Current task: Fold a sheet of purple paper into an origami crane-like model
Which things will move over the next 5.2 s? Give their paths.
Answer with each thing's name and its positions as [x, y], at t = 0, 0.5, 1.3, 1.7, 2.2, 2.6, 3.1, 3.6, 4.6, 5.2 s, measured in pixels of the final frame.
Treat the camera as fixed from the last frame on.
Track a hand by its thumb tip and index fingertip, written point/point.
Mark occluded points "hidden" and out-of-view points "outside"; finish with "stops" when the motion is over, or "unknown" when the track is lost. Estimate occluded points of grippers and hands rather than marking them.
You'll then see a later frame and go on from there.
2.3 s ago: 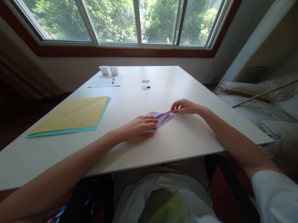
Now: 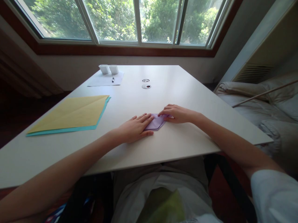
folded purple paper: [155, 121] [160, 123] [164, 121] [164, 121] [166, 122] [167, 123] [166, 123] [167, 124] [164, 131] [163, 131]
left hand: [153, 133]/[155, 118] [157, 139]/[159, 124] [161, 142]/[162, 125] [160, 143]/[162, 126] [159, 130]/[162, 120] [157, 134]/[162, 123] [158, 132]/[160, 118] [159, 138]/[163, 125] [158, 125]/[160, 119] [158, 128]/[158, 120]
right hand: [165, 120]/[159, 117] [163, 114]/[160, 113] [162, 116]/[160, 114] [162, 115]/[160, 113] [164, 114]/[161, 114] [164, 116]/[160, 116] [163, 117]/[160, 117] [163, 117]/[160, 116] [163, 124]/[157, 115] [163, 125]/[158, 114]

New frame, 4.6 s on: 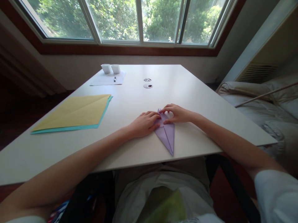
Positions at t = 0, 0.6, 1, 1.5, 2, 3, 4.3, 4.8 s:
folded purple paper: [165, 130] [165, 130] [165, 131] [165, 130] [166, 130] [153, 118] [150, 116] [154, 115]
left hand: [160, 124]/[162, 119] [159, 127]/[160, 119] [160, 127]/[160, 119] [160, 128]/[159, 120] [165, 140]/[165, 123] [152, 120]/[154, 117] [132, 112]/[132, 112] [147, 120]/[153, 119]
right hand: [164, 124]/[159, 114] [164, 125]/[159, 113] [164, 125]/[159, 113] [164, 125]/[157, 113] [164, 119]/[157, 112] [165, 118]/[165, 118] [162, 122]/[156, 119] [162, 117]/[156, 118]

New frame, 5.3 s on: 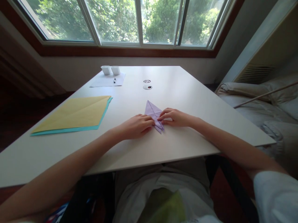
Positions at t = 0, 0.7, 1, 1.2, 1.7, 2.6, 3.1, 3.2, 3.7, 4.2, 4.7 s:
folded purple paper: [155, 115] [154, 115] [152, 114] [144, 112] [141, 114] [143, 113] [142, 113] [142, 113] [152, 114] [160, 118] [162, 118]
left hand: [151, 129]/[156, 127] [151, 133]/[161, 129] [151, 130]/[158, 126] [150, 126]/[155, 121] [153, 128]/[158, 123] [153, 128]/[158, 124] [153, 129]/[161, 124] [153, 128]/[161, 123] [152, 130]/[158, 125] [155, 135]/[166, 131] [156, 140]/[167, 136]
right hand: [162, 123]/[157, 122] [162, 123]/[158, 122] [163, 122]/[160, 122] [164, 120]/[162, 121] [160, 121]/[161, 121] [161, 120]/[164, 120] [161, 121]/[162, 120] [161, 122]/[162, 120] [163, 129]/[161, 120] [163, 121]/[159, 114] [161, 109]/[162, 101]

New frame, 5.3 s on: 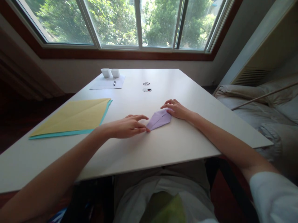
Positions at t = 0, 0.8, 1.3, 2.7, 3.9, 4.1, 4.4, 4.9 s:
left hand: [145, 130]/[149, 132] [148, 127]/[153, 125] [149, 124]/[151, 125] [151, 126]/[152, 128] [152, 121]/[148, 124] [152, 121]/[148, 122] [148, 121]/[145, 121] [155, 129]/[157, 128]
right hand: [167, 110]/[161, 109] [162, 124]/[156, 122] [160, 123]/[159, 123] [158, 126]/[156, 125] [156, 121]/[160, 122] [156, 121]/[163, 121] [159, 120]/[163, 120] [159, 120]/[162, 120]

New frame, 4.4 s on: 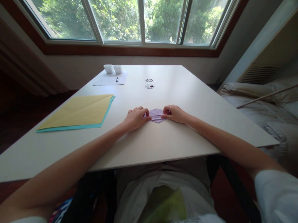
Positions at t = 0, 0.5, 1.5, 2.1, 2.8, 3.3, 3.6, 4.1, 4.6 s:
folded purple paper: [156, 115] [156, 114] [156, 114] [156, 114] [157, 122] stops
left hand: [151, 117]/[148, 117] [157, 125]/[160, 124] [153, 129]/[154, 127] [153, 130]/[153, 127] [150, 117]/[150, 118] [152, 119]/[151, 119] [152, 118]/[151, 118] [153, 119]/[154, 117] [153, 118]/[154, 116]
right hand: [162, 117]/[165, 116] [162, 116]/[165, 117] [175, 119]/[165, 121] [178, 118]/[171, 121] [161, 122]/[159, 123] [162, 118]/[161, 117] stops

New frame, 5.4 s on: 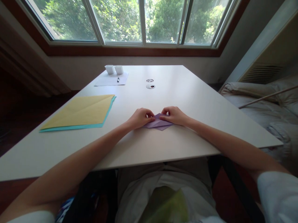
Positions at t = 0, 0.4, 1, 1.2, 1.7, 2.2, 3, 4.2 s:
left hand: [155, 119]/[154, 119] [154, 118]/[157, 117] [151, 118]/[156, 119] [151, 118]/[157, 121] [152, 122]/[154, 123] [150, 122]/[155, 122] [149, 122]/[155, 121] [150, 128]/[146, 121]
right hand: [161, 117]/[162, 117] [161, 117]/[161, 116] [166, 117]/[162, 118] [166, 117]/[161, 120] [169, 117]/[167, 120] [173, 114]/[169, 117] [175, 116]/[171, 120] [163, 123]/[161, 124]

